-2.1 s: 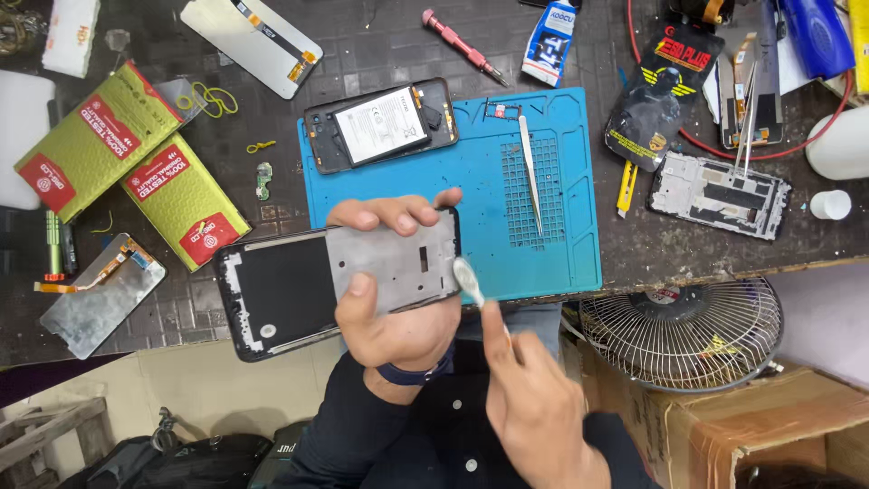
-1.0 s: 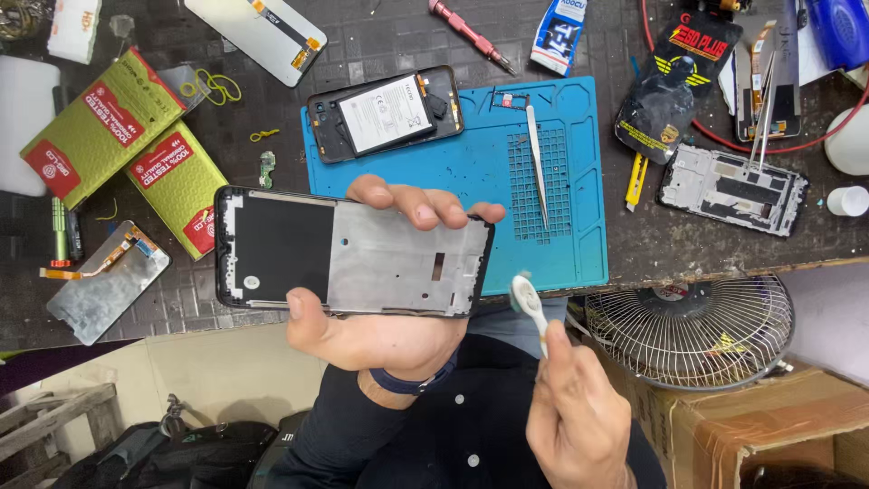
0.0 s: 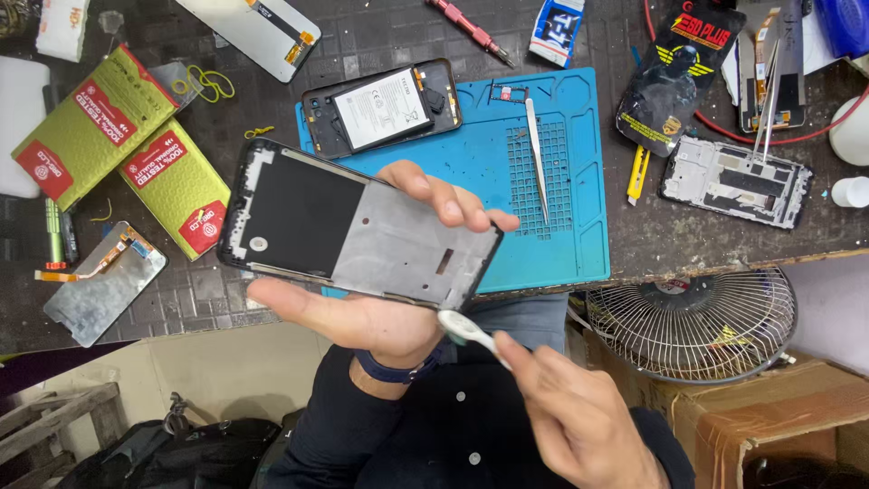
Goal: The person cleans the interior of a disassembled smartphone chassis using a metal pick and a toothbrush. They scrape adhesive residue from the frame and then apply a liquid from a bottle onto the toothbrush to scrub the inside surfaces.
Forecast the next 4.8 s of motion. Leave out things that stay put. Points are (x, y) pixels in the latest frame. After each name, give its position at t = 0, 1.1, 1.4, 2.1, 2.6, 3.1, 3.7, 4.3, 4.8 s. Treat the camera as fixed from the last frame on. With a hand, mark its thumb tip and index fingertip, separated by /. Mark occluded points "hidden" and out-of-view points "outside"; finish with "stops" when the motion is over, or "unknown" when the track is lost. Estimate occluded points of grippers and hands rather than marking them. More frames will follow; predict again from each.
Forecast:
black and silver phone chassis: (360, 228) (360, 219) (379, 223) (381, 212) (381, 205) (381, 203) (418, 213) (453, 254) (476, 258)
white and orange toothbrush: (516, 368) (563, 356) (551, 289) (544, 294) (551, 285) (562, 300) (583, 352) (645, 334) (594, 352)
left hand: (239, 300)/(422, 211) (234, 280)/(429, 204) (249, 259)/(451, 202) (259, 225)/(452, 198) (259, 220)/(455, 197) (260, 191)/(452, 194) (300, 184)/(505, 172) (369, 198)/(517, 197) (397, 210)/(521, 191)
right hand: (534, 384)/(506, 331) (557, 359)/(561, 319) (547, 293)/(547, 271) (544, 297)/(532, 263) (546, 296)/(536, 266) (553, 296)/(548, 276) (586, 329)/(614, 312) (634, 331)/(705, 316) (589, 345)/(626, 321)

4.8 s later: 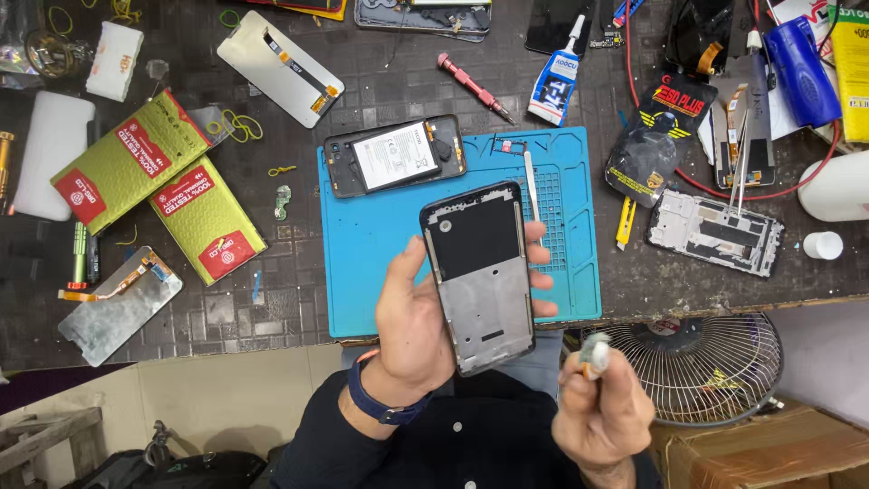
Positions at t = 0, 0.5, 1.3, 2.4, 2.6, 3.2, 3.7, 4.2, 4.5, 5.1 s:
black and silver phone chassis: (479, 278) (484, 300) (500, 339) (500, 333) (499, 340) (492, 349) (491, 357) (511, 341) (479, 313) (431, 270)
white and orange toothbrush: (588, 372) (574, 365) (651, 331) (636, 275) (600, 243) (588, 258) (596, 271) (614, 258) (587, 258) (542, 276)
left hand: (411, 233)/(519, 221) (448, 258)/(532, 246) (473, 302)/(546, 310) (470, 304)/(548, 296) (471, 331)/(548, 299) (472, 343)/(547, 313) (480, 355)/(545, 344) (379, 231)/(480, 263) (380, 263)/(461, 237) (469, 281)/(449, 258)
right hand: (584, 368)/(616, 342) (557, 368)/(593, 325) (619, 339)/(630, 299) (610, 303)/(604, 263) (598, 274)/(573, 235) (578, 295)/(552, 271) (584, 308)/(552, 283) (597, 290)/(574, 261) (575, 292)/(552, 262) (527, 308)/(522, 280)

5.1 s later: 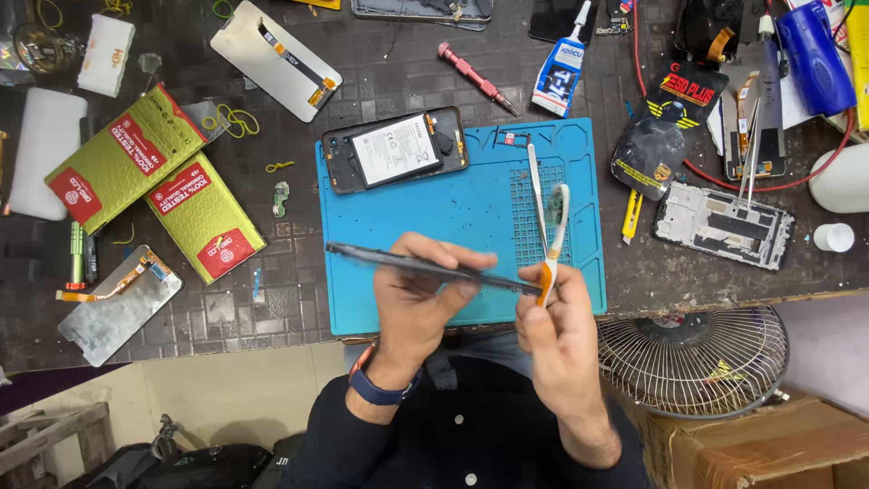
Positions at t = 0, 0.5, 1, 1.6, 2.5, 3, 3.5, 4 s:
black and silver phone chassis: (432, 269) (435, 247) (405, 242) (389, 236) (390, 244) (361, 237) (366, 235) (376, 237)
white and orange toothbrush: (547, 276) (565, 280) (557, 292) (521, 337) (541, 325) (604, 235) stops
silver metal tweezers: (538, 200) (538, 200) (538, 200) (538, 200) (538, 200) (536, 191) (562, 228) (580, 303)
left hand: (472, 282)/(450, 258) (457, 254)/(455, 240) (409, 252)/(410, 229) (367, 258)/(404, 174) (376, 279)/(413, 187) (341, 259)/(379, 176) (330, 256)/(383, 172) (342, 260)/(397, 177)
right hand: (532, 307)/(526, 277) (532, 304)/(542, 280) (539, 306)/(533, 301) (508, 340)/(511, 307) (510, 317)/(510, 301) (547, 217)/(566, 191) (559, 239)/(568, 223) (523, 315)/(546, 295)

